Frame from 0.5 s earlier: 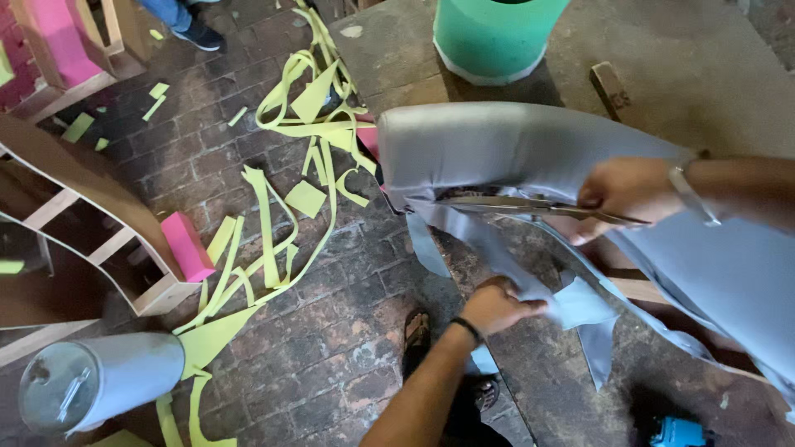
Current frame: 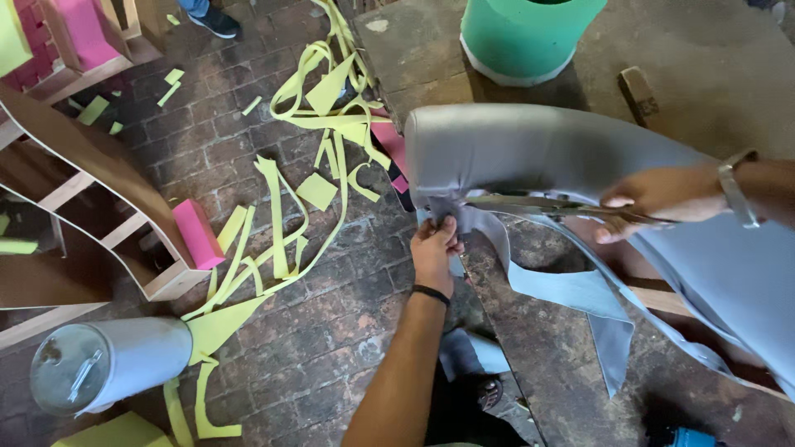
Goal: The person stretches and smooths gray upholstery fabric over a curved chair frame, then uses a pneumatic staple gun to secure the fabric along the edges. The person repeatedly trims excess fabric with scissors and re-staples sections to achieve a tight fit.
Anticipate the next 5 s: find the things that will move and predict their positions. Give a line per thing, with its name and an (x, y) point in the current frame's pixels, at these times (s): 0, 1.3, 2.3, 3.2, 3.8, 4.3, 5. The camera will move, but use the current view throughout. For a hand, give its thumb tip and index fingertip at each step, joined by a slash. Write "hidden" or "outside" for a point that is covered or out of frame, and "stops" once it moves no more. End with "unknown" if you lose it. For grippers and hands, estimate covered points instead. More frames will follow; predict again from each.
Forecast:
gray upholstered curved chair frame: (696, 230) (729, 265) (729, 265) (687, 293) (671, 297) (665, 294) (660, 293)
large metal scissors: (578, 207) (557, 270) outside outside outside stops
blue pneumatic staple gun: (696, 438) (696, 438) outside outside outside outside outside
left hand: (454, 215)/(442, 225) (532, 282)/(521, 264) outside (727, 444)/outside outside outside outside
right hand: (593, 240)/(602, 235) (549, 315)/(567, 322) outside outside outside outside outside

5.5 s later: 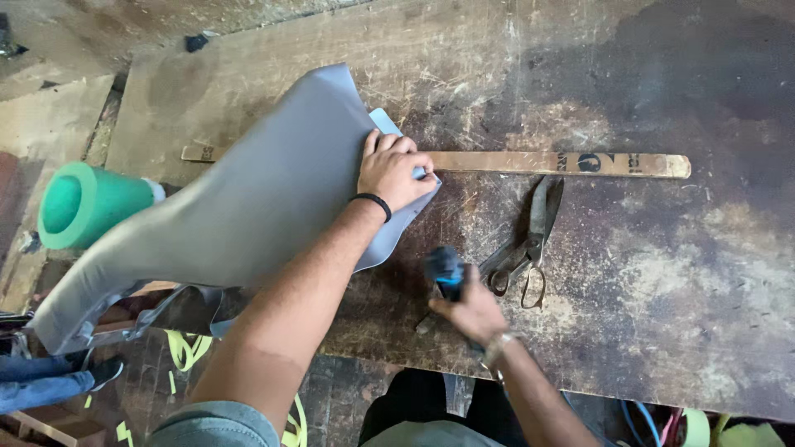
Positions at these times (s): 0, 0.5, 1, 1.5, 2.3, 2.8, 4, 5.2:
gray upholstered curved chair frame: (255, 211) (259, 203) (263, 205) (263, 207) (264, 200) (266, 206) (265, 200) (270, 200)
blue pneumatic staple gun: (450, 279) (493, 242) (459, 233) (458, 235) (451, 241) (453, 255) (392, 286) (372, 298)
left hand: (430, 178)/(425, 175) (423, 184)/(422, 160) (418, 192)/(429, 149) (417, 194)/(430, 149) (411, 202)/(432, 145) (364, 216)/(353, 177) (337, 266)/(333, 214) (328, 272)/(345, 214)
right hand: (438, 303)/(455, 271) (482, 250)/(481, 249) (451, 240)/(438, 225) (450, 242)/(438, 227) (444, 248)/(433, 236) (449, 251)/(435, 246) (397, 265)/(374, 272) (376, 294)/(374, 304)

